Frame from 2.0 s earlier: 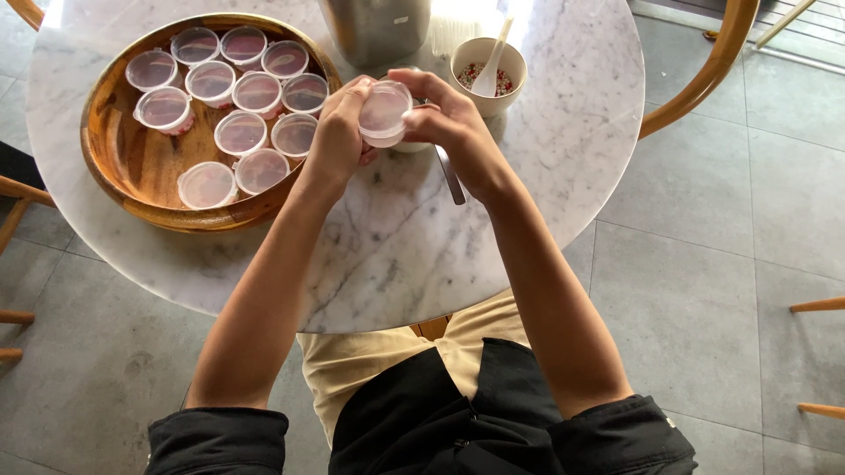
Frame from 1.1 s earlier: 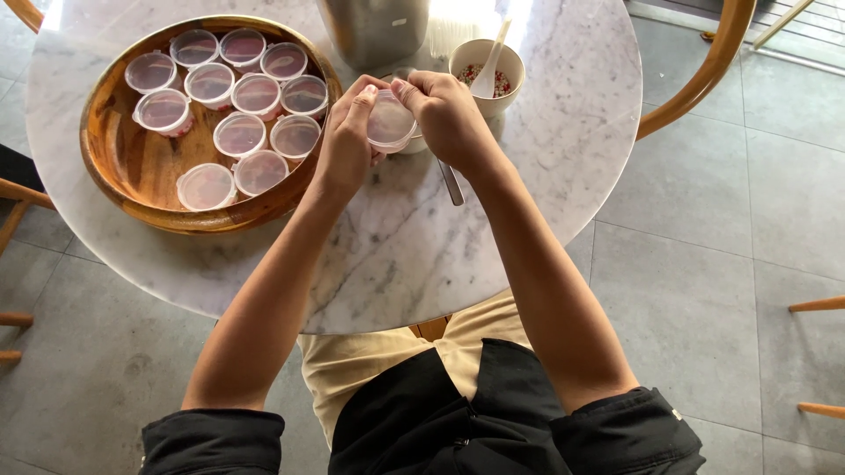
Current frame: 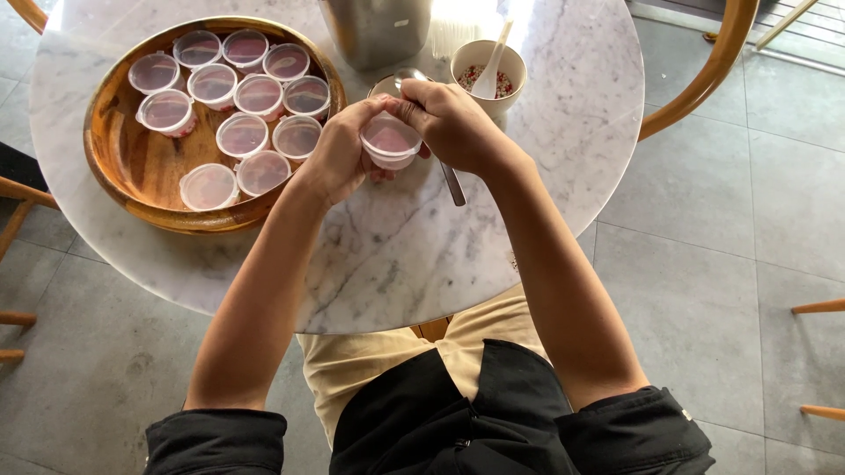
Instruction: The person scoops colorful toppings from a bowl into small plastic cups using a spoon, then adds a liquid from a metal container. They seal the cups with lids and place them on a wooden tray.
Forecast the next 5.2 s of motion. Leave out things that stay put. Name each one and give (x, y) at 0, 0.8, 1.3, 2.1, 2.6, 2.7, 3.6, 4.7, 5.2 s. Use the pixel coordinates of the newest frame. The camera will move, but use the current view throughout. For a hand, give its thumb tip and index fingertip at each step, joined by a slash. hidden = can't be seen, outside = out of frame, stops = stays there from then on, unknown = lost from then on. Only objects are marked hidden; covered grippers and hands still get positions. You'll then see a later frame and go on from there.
filled clear plastic cup with lid: (391, 140) (382, 118) (375, 109) (385, 120) (384, 113) (387, 105) (394, 101) (397, 102) (403, 78)
left hand: (383, 97)/(408, 113) (359, 83)/(389, 96) (343, 77)/(372, 88) (359, 82)/(384, 95) (362, 81)/(387, 84) (361, 77)/(375, 73) (370, 81)/(402, 89) (373, 75)/(392, 110) (383, 80)/(382, 69)
right hand: (386, 102)/(416, 127) (365, 123)/(365, 95) (361, 124)/(367, 92) (390, 90)/(399, 104) (390, 82)/(402, 103) (401, 79)/(407, 95) (407, 79)/(410, 91) (398, 73)/(406, 95) (424, 55)/(427, 82)

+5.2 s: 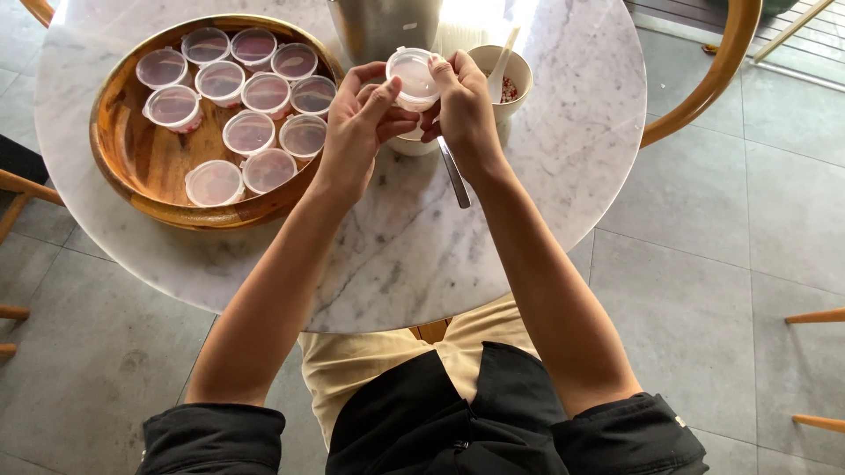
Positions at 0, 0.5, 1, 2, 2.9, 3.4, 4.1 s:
filled clear plastic cup with lid: (413, 79) (396, 98) (398, 106) (404, 122) (395, 93) (348, 95) (207, 120)
left hand: (394, 80)/(392, 70) (366, 77)/(395, 75) (375, 81)/(401, 93) (391, 92)/(410, 95) (379, 92)/(387, 74) (326, 94)/(334, 70) (236, 128)/(180, 93)
right hand: (435, 57)/(437, 84) (404, 101)/(417, 84) (407, 83)/(421, 95) (399, 94)/(430, 100) (418, 80)/(402, 61) (491, 99)/(480, 86) (456, 169)/(449, 161)

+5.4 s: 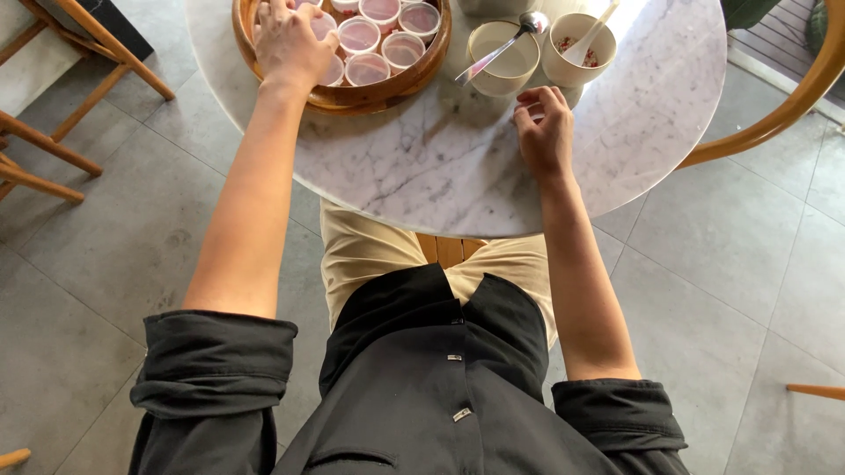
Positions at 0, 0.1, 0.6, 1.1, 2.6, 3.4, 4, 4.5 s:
left hand: (334, 32)/(317, 13) (337, 31)/(320, 13) (354, 12)/outside (371, 12)/outside outside outside outside outside
right hand: (521, 110)/(516, 104) (518, 110)/(515, 102) (500, 104)/(504, 91) (496, 74)/(503, 53) (529, 37)/(538, 22) outside outside outside

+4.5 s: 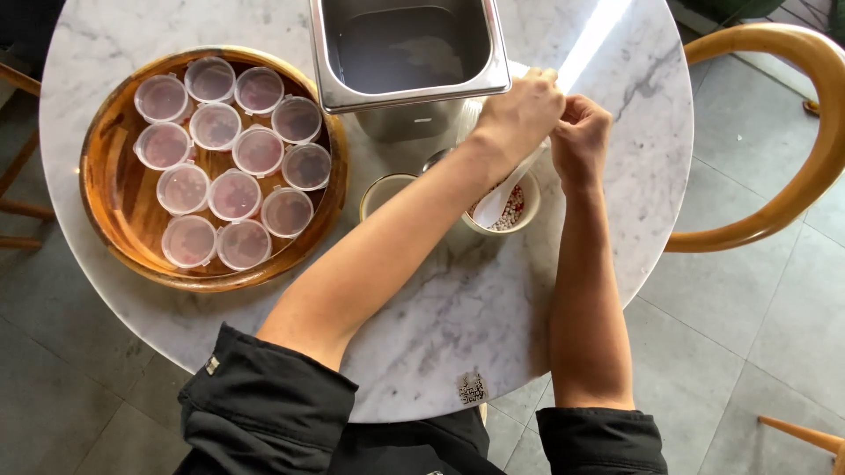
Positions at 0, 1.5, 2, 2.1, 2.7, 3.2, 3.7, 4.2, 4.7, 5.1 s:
clear plastic cup with open hinged lid: hidden (295, 288) (260, 267) (268, 270) (268, 270) (265, 299) (280, 309) (258, 227) (306, 172) (314, 174)
long metal spoon: (436, 160) (436, 160) (436, 160) (436, 160) (436, 160) (436, 160) (436, 160) (436, 160) (398, 211) (495, 187)
left hand: (534, 104)/(540, 108) (265, 329)/(288, 255) (279, 309)/(262, 213) (290, 315)/(271, 229) (314, 302)/(269, 225) (308, 322)/(260, 266) (313, 338)/(278, 275) (278, 260)/(252, 187) (334, 206)/(309, 139) (342, 209)/(308, 135)
right hand: (539, 110)/(541, 109) (315, 271)/(326, 299) (290, 322)/(249, 299) (291, 318)/(255, 303) (313, 317)/(266, 280) (310, 352)/(280, 323) (355, 355)/(329, 312) (426, 255)/(384, 235) (397, 207)/(397, 224) (440, 182)/(446, 181)

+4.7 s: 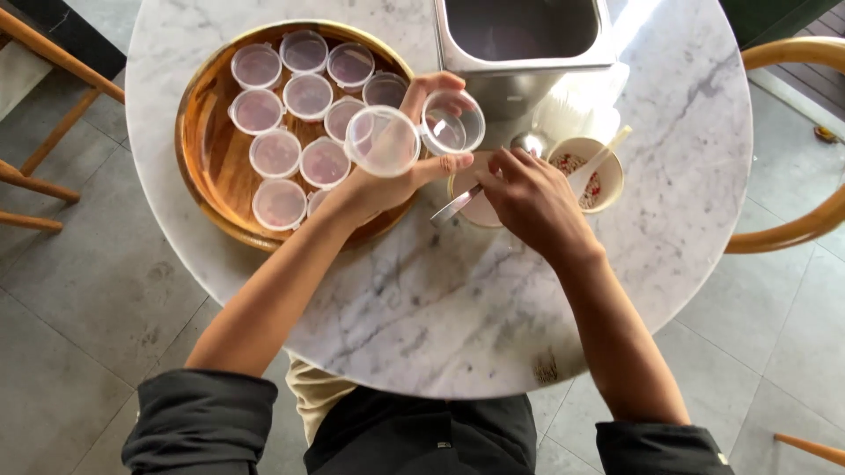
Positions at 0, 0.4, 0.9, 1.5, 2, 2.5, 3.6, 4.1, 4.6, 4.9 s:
clear plastic cup with open hinged lid: (452, 123) (449, 128) (446, 144) (446, 140) (445, 147) (442, 161) (453, 181) stops
long metal spoon: (478, 189) (592, 155) (638, 141) (629, 145) (612, 149) (586, 160) (581, 160) (575, 162) (579, 162) (584, 160)
left hand: (474, 158)/(461, 89) (469, 166)/(452, 88) (464, 175)/(447, 110) (460, 174)/(443, 112) (455, 176)/(441, 118) (441, 151)/(442, 136) (449, 149)/(428, 161) stops
right hand: (499, 177)/(500, 192) (571, 143)/(575, 144) (626, 125)/(637, 141) (656, 147)/(629, 145) (647, 156)/(624, 144) (617, 155)/(603, 159) (617, 149)/(597, 157) (611, 149)/(592, 159) (613, 149)/(592, 158) (627, 141)/(604, 154)

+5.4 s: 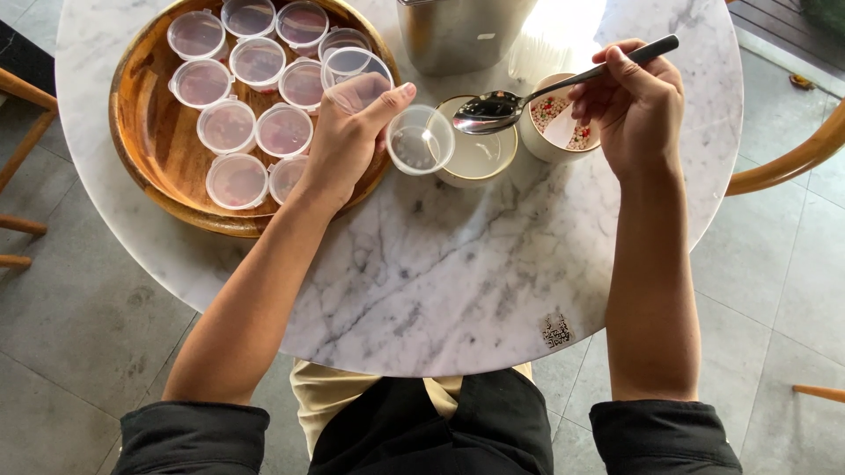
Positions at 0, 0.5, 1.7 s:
clear plastic cup with open hinged lid: (420, 140) (398, 100) (425, 120)
long metal spoon: (565, 83) (545, 75) (535, 102)
left hand: (410, 86)/(380, 125) (365, 63)/(383, 63) (417, 88)/(396, 100)
right hand: (610, 54)/(598, 65) (591, 55)/(577, 66) (560, 81)/(552, 96)

